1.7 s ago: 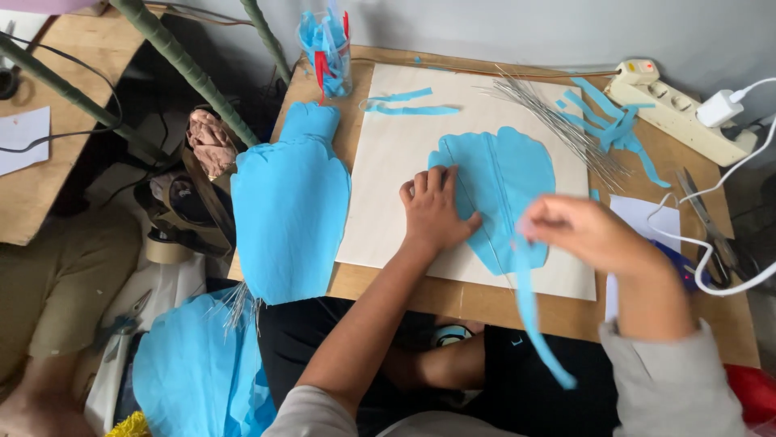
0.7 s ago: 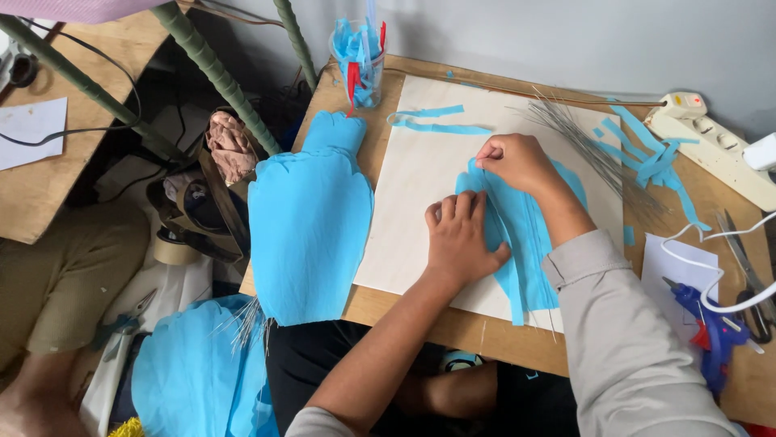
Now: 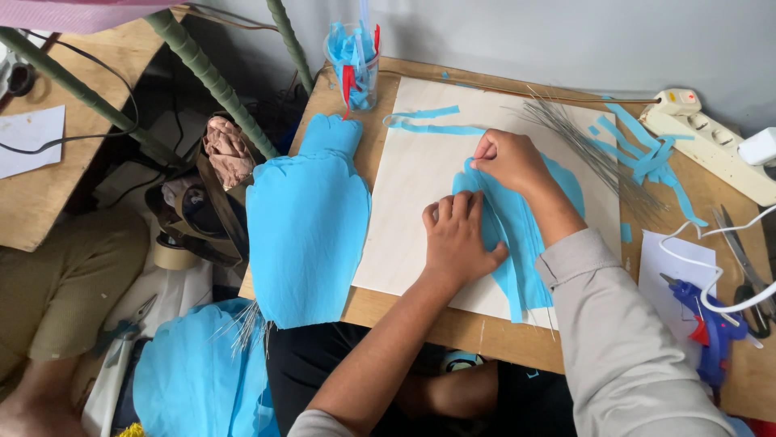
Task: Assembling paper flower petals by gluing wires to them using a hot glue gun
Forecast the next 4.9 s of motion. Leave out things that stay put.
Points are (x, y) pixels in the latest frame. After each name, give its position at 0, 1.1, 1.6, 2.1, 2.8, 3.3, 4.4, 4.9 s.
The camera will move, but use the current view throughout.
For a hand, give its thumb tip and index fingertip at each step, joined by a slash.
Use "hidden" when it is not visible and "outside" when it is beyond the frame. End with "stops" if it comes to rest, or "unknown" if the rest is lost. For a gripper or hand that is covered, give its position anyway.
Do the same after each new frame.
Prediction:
right hand: (480, 168)/(477, 160) (488, 178)/(468, 164) (491, 183)/(469, 170) (503, 180)/(474, 172) (506, 188)/(478, 173) (496, 178)/(472, 165) (501, 184)/(472, 168) (501, 176)/(476, 168)

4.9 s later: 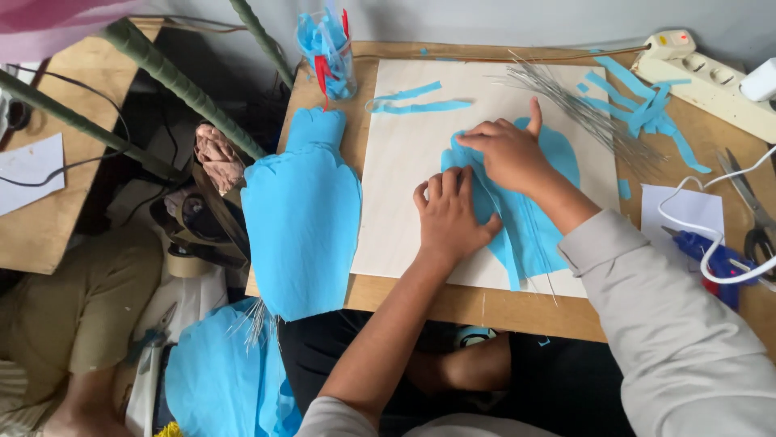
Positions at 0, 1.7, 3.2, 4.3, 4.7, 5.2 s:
long blue paper strip: (497, 216) (441, 98) stops
blue hot glue gun: (715, 260) (715, 260) (715, 260) (715, 260) (718, 273) (735, 279)
left hand: (497, 218)/(467, 168) (504, 215)/(476, 170) (472, 192)/(470, 168) (490, 207)/(464, 159) (494, 211)/(463, 157) (497, 209)/(461, 156)

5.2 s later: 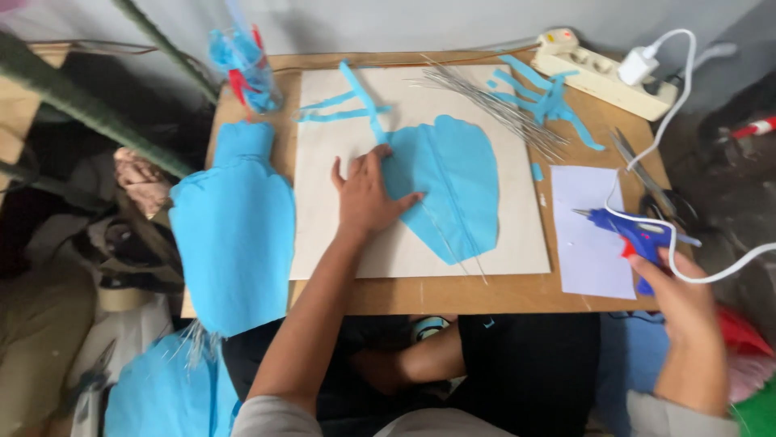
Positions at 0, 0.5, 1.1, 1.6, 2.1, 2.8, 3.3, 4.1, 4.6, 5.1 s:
blue hot glue gun: (635, 237) (492, 191) (427, 151) (424, 152) (426, 158) (433, 169) (439, 175) (445, 183) (452, 188) (453, 193)
right hand: (636, 264)/(638, 255) (488, 212)/(496, 202) (420, 165)/(438, 163) (417, 167)/(440, 164) (419, 173)/(445, 170) (431, 184)/(452, 179) (434, 191)/(456, 187) (445, 200)/(463, 193) (451, 203)/(467, 198) (453, 208)/(470, 203)

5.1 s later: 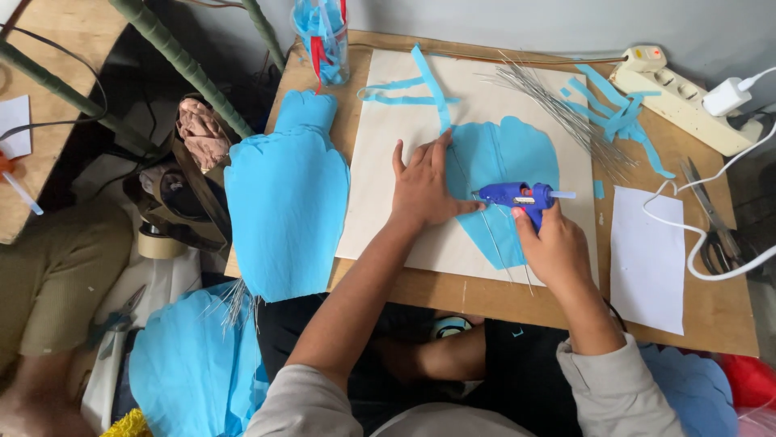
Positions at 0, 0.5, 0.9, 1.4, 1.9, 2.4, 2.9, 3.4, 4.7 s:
long blue paper strip: (433, 86) (433, 86) (433, 86) (433, 86) (433, 86) (433, 86) (433, 86) (433, 86) (469, 203)
blue hot glue gun: (523, 199) (522, 201) (525, 195) (523, 200) (529, 201) (570, 216) (673, 266) (666, 273) (666, 273)
left hand: (482, 207)/(448, 130) (481, 207)/(449, 131) (481, 208)/(450, 131) (482, 210)/(453, 131) (482, 212)/(456, 131) (483, 214)/(458, 131) (485, 217)/(450, 128) (477, 214)/(445, 124) (477, 215)/(444, 149)
right hand: (517, 214)/(533, 212) (518, 217)/(535, 212) (522, 213)/(537, 210) (520, 216)/(540, 214) (526, 217)/(545, 216) (563, 230)/(579, 229) (684, 287)/(695, 296) (487, 159)/(491, 146) (486, 209)/(478, 193)

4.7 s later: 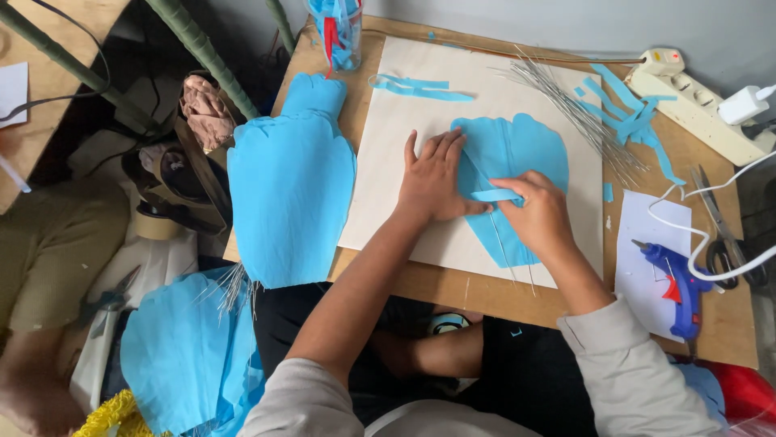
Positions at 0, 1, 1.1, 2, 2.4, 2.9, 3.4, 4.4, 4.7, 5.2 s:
left hand: (492, 207)/(461, 138) (490, 206)/(460, 138) (490, 206)/(460, 137) (482, 200)/(461, 134) (488, 203)/(462, 135) (489, 201)/(461, 132) (489, 201)/(463, 131) (472, 145)/(455, 112) (468, 155)/(464, 124) (474, 190)/(472, 150)
right hand: (500, 202)/(494, 185) (500, 217)/(496, 211) (501, 216)/(497, 212) (485, 209)/(483, 189) (453, 160)/(465, 155) (472, 180)/(482, 178) (485, 203)/(483, 187) (491, 229)/(492, 206) stops

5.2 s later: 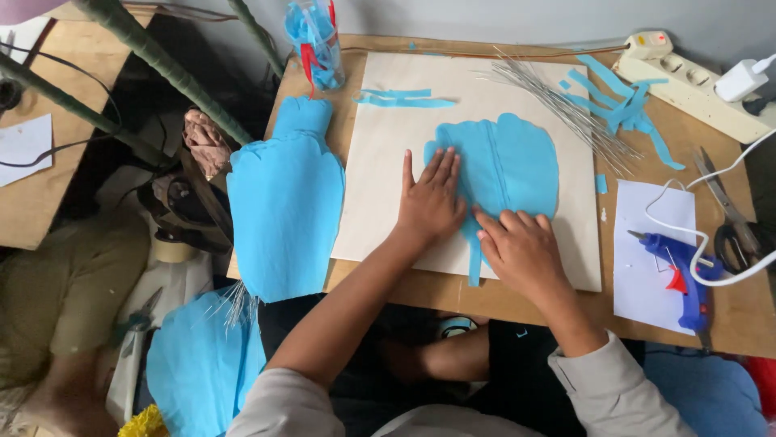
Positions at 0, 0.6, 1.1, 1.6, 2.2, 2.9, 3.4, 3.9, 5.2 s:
left hand: (460, 199)/(456, 158) (461, 214)/(461, 180) (457, 215)/(465, 181) (457, 216)/(463, 182) (455, 217)/(463, 183) (458, 216)/(466, 181) (458, 214)/(461, 176) (458, 216)/(463, 177) (455, 223)/(465, 203)
right hand: (479, 235)/(476, 215) (470, 231)/(479, 207) (491, 223)/(485, 211) (502, 254)/(487, 248) (504, 265)/(491, 256) (503, 274)/(493, 261) (505, 274)/(493, 261) (511, 278)/(495, 262) (494, 281)/(495, 258)

